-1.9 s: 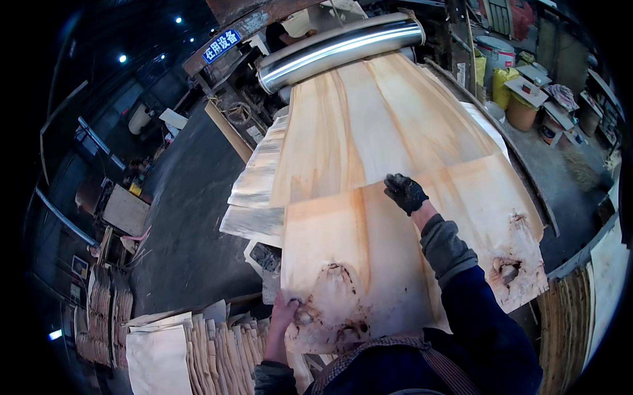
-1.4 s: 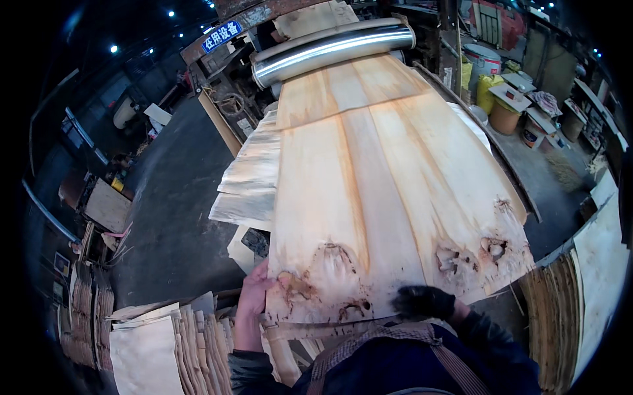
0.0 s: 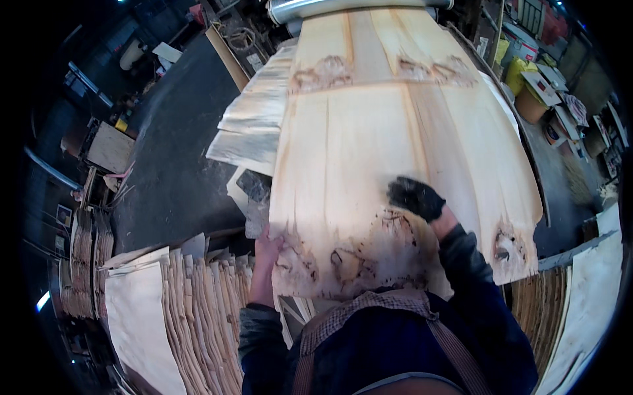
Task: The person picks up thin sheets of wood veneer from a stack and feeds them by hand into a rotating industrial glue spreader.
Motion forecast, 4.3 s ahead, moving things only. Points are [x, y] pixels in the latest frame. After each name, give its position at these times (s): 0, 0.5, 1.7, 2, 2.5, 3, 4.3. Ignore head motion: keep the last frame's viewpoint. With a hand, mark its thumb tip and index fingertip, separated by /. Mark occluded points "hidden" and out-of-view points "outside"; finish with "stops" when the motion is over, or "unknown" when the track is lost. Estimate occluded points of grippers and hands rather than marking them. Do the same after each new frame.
pale veneer sheet with knot holes: [386, 178] [382, 171] [404, 36] [404, 36] [404, 36] hidden hidden
pale veneer sheet with ragged knots: hidden hidden [376, 184] [389, 175] [385, 166] [394, 116] [353, 7]
left hand: [281, 239]/[276, 223] [264, 229]/[263, 209] [275, 243]/[269, 233] [264, 245]/[265, 223] [251, 232]/[243, 200] [275, 184]/[264, 174] [254, 201]/[253, 180]
right hand: [407, 185]/[399, 177] [435, 290]/[422, 293] [406, 162]/[398, 159] [421, 269]/[403, 267] [448, 291]/[436, 293] [455, 191]/[454, 195] [447, 232]/[436, 238]

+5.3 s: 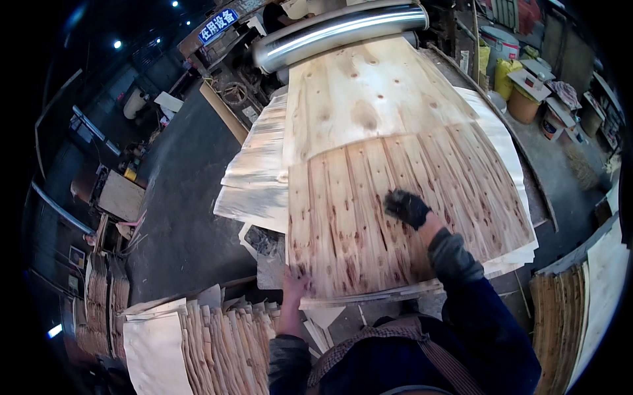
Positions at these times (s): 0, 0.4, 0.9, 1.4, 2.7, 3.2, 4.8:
veneer sheet with reddish flecks: [396, 207] [369, 204] [380, 180] [378, 113] [499, 104] hidden hidden
left hand: [306, 276]/[293, 266] [284, 269]/[284, 249] [269, 260]/[265, 246] [326, 284]/[303, 266] [472, 269]/[478, 252] [573, 276]/[575, 267] [594, 260]/[594, 251]
right hand: [397, 195]/[393, 193] [414, 275]/[404, 277] [434, 259]/[431, 263] [399, 173]/[398, 174] [562, 338]/[563, 332] [575, 323]/[571, 319] [576, 328]/[573, 322]

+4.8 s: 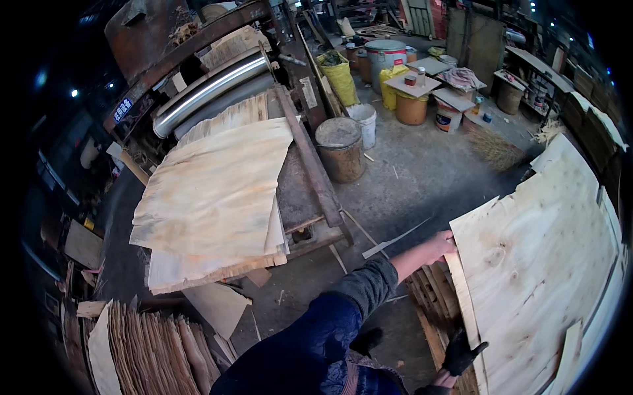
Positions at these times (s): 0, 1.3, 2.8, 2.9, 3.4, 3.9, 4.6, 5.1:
bundle of tan veneer sheets: [534, 272] [433, 376] outside outside [148, 288] [190, 273] [267, 354] outside
left hand: [457, 251]/[461, 239] [363, 289]/[369, 289] [155, 381]/[152, 368] [159, 379]/[156, 366] [157, 300]/[159, 295] [161, 281]/[163, 276] [287, 323]/[290, 303] outside/[533, 390]
right hand: [469, 336]/[467, 328] outside outside outside [326, 332]/[324, 327] [298, 326]/[299, 318] outside unknown

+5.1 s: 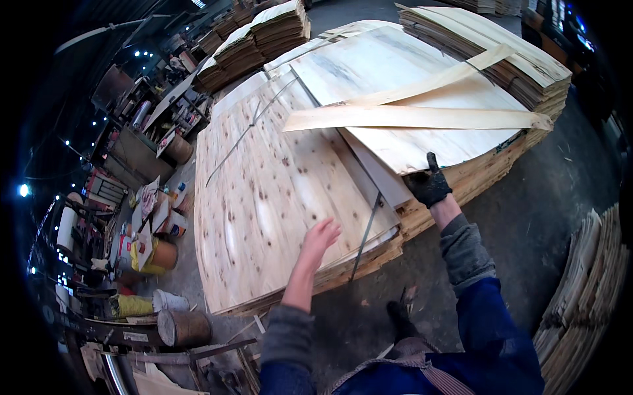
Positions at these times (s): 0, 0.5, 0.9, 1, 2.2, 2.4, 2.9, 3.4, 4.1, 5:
white veneer sheet with grey streaks: [405, 94] [408, 155] [396, 247] [387, 284] [261, 388] outside outside outside stops
long veneer strip: [415, 118] [415, 118] [415, 118] [415, 118] [415, 118] [415, 118] [415, 118] [415, 118] outside hidden
left hand: [334, 225]/[332, 219] [345, 221]/[349, 223] [275, 321]/[278, 310] [259, 349]/[260, 337] outside outside unknown
right hand: [428, 153]/[413, 156] [372, 269]/[373, 261] [428, 387]/[419, 377] outside [409, 379]/[418, 356] outside outside [188, 369]/[182, 361] outside outside

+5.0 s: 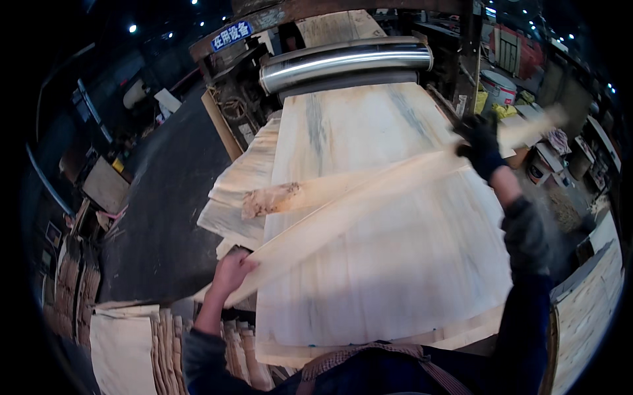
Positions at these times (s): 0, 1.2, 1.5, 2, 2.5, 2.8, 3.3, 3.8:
long veneer strip: [351, 202] [304, 209] [312, 169] [326, 102] [326, 102] hidden hidden hidden
veneer strip with knotty end: [366, 178] [366, 178] [366, 178] [420, 228] [379, 208] [378, 180] [372, 139] [348, 112]
left hand: [252, 265]/[246, 264] [270, 301]/[273, 297] [299, 217]/[294, 212] [358, 277]/[354, 257] [331, 272]/[331, 259] [355, 246]/[354, 235] [266, 310]/[253, 299] [257, 317]/[258, 299]
right hand: [459, 148]/[455, 129] [406, 294]/[433, 273] [392, 305]/[417, 280] [407, 284]/[414, 269] [375, 255]/[376, 237] [393, 281]/[391, 276] [368, 194]/[368, 197] [390, 320]/[379, 313]

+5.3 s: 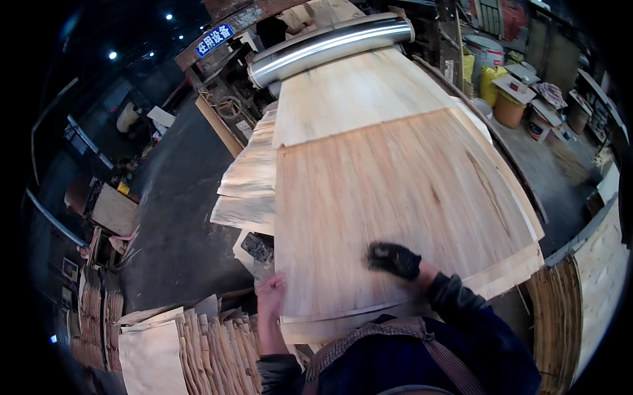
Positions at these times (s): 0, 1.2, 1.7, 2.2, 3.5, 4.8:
bundle of tan veneer sheets: [391, 207] [366, 112] [325, 83] [325, 83] hidden hidden
pale veneer sheet with small dark knots: hidden [385, 234] [383, 201] [360, 194] [339, 83] hidden
tan veneer sheet with small dark knots: hidden hidden hidden hidden [378, 199] [349, 99]
left hand: [284, 287]/[282, 276] [303, 293]/[281, 281] [284, 286]/[280, 271] [255, 272]/[244, 244] [284, 280]/[278, 260] [299, 292]/[290, 273]
right hand: [382, 250]/[374, 245] [383, 167]/[381, 167] [390, 284]/[379, 278] [431, 289]/[427, 301] [400, 297]/[388, 301] [380, 247]/[373, 243]

